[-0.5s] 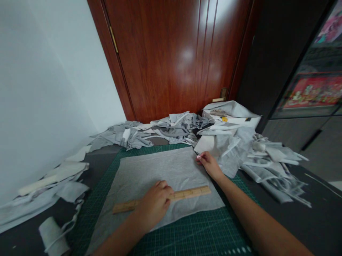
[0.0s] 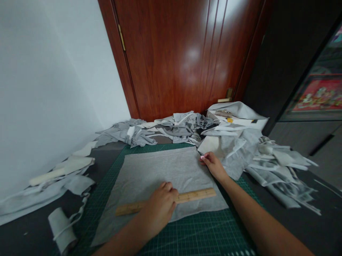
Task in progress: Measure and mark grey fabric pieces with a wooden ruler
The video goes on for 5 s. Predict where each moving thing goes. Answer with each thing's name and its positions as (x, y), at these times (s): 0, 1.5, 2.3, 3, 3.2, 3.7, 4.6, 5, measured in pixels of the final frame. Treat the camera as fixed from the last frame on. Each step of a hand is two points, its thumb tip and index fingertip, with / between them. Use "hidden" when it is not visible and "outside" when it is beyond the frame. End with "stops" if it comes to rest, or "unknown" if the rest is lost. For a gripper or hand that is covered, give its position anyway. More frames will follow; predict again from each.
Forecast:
left hand: (173, 201)/(177, 205) (186, 220)/(184, 205) (181, 214)/(186, 219) (176, 205)/(184, 205) (172, 204)/(182, 205) stops

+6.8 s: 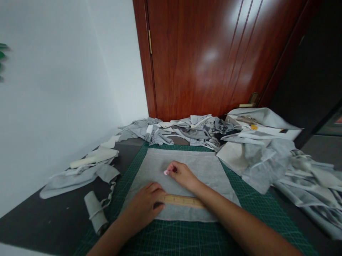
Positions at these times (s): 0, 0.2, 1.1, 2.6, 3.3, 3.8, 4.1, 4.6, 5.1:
pink tailor's chalk: (166, 172) (174, 173) (173, 174) (153, 189) (205, 184) (172, 185) (164, 188) (205, 192) hidden
left hand: (160, 204)/(166, 200) (162, 203)/(167, 202) (157, 214)/(166, 202) (158, 214)/(164, 200) (171, 212)/(176, 199) (183, 215)/(187, 199) stops
right hand: (166, 173)/(168, 174) (174, 174)/(177, 173) (172, 175)/(174, 175) (155, 189)/(153, 190) (206, 183)/(204, 185) (174, 185)/(171, 186) (164, 188)/(163, 188) (207, 192)/(204, 196) (263, 183)/(260, 187)

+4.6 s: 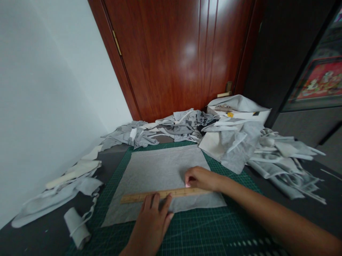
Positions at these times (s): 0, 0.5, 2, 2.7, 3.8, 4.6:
wooden ruler: (168, 194) (166, 193) (181, 180) (200, 174) (208, 181) (205, 184)
pink tailor's chalk: (188, 186) hidden (206, 151) (208, 150) (207, 149) (211, 147)
left hand: (169, 212)/(172, 196) (168, 212)/(171, 196) (185, 184)/(193, 185) (205, 180)/(203, 181) (200, 174)/(211, 176) (199, 170)/(200, 160)
right hand: (189, 185)/(187, 189) (237, 166)/(235, 170) (205, 149)/(206, 152) (208, 148)/(209, 151) (208, 148)/(208, 151) (211, 147)/(212, 149)

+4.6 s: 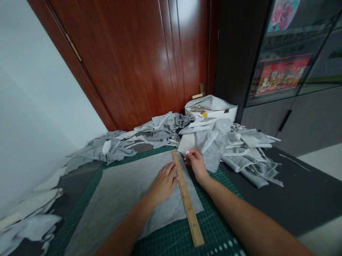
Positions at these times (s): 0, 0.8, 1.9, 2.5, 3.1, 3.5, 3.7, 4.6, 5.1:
pink tailor's chalk: (188, 152) (189, 153) (185, 155) (182, 157) (178, 152) (178, 152) (178, 152) (202, 210) (177, 152)
left hand: (178, 178)/(179, 167) (182, 183)/(181, 169) stops
right hand: (187, 152)/(188, 154) (188, 151)/(190, 153) (184, 154)/(186, 157) (182, 157)/(181, 157) (179, 152)/(178, 154) (180, 152)/(179, 153) (180, 152)/(179, 152) (200, 202)/(201, 209) (178, 151)/(178, 153)

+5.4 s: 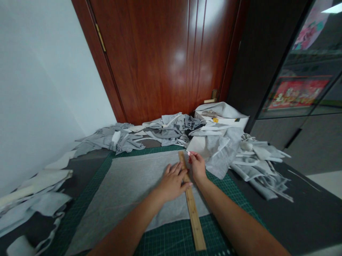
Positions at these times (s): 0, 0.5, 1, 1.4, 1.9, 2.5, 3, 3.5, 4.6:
wooden ruler: (190, 196) (130, 204) (104, 211) (102, 211) (101, 212) (100, 212) (99, 213) (101, 214) (102, 215)
pink tailor's chalk: (189, 153) (187, 154) (188, 156) (188, 156) (188, 156) (187, 156) (187, 156) (140, 165) (117, 174)
left hand: (191, 184)/(188, 171) (133, 191)/(137, 178) (110, 194)/(118, 180) (109, 195)/(117, 181) (107, 196)/(116, 181) (106, 196)/(115, 182) (106, 196)/(115, 183) (111, 188)/(116, 176) (109, 189)/(117, 176)
right hand: (191, 153)/(188, 154) (189, 154)/(188, 156) (188, 155)/(189, 156) (188, 156)/(189, 157) (188, 156)/(189, 157) (187, 156)/(188, 156) (187, 156)/(187, 156) (142, 164)/(141, 165) (119, 172)/(119, 174)

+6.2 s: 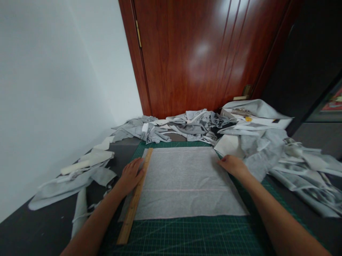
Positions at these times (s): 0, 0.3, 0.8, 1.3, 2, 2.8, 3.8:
wooden ruler: (138, 191) (139, 191) (155, 185) (155, 189) (156, 186) (158, 180) (159, 179)
grey rectangular fabric sheet: (181, 180) (180, 178) (267, 140) (253, 152) stops
small grey fabric scrap: hidden hidden hidden hidden (194, 137) (188, 137) (172, 139)
left hand: (143, 170)/(143, 160) (146, 170)/(148, 160) (169, 166)/(171, 159) (169, 168)/(170, 160) (165, 164)/(165, 157) (166, 166)/(168, 159) (161, 159)/(159, 150)
right hand: (219, 161)/(222, 165) (218, 153)/(219, 156) (288, 107)/(303, 108) (255, 131)/(254, 133) (192, 169)/(188, 170) (189, 141)/(187, 140) (177, 147)/(176, 147)

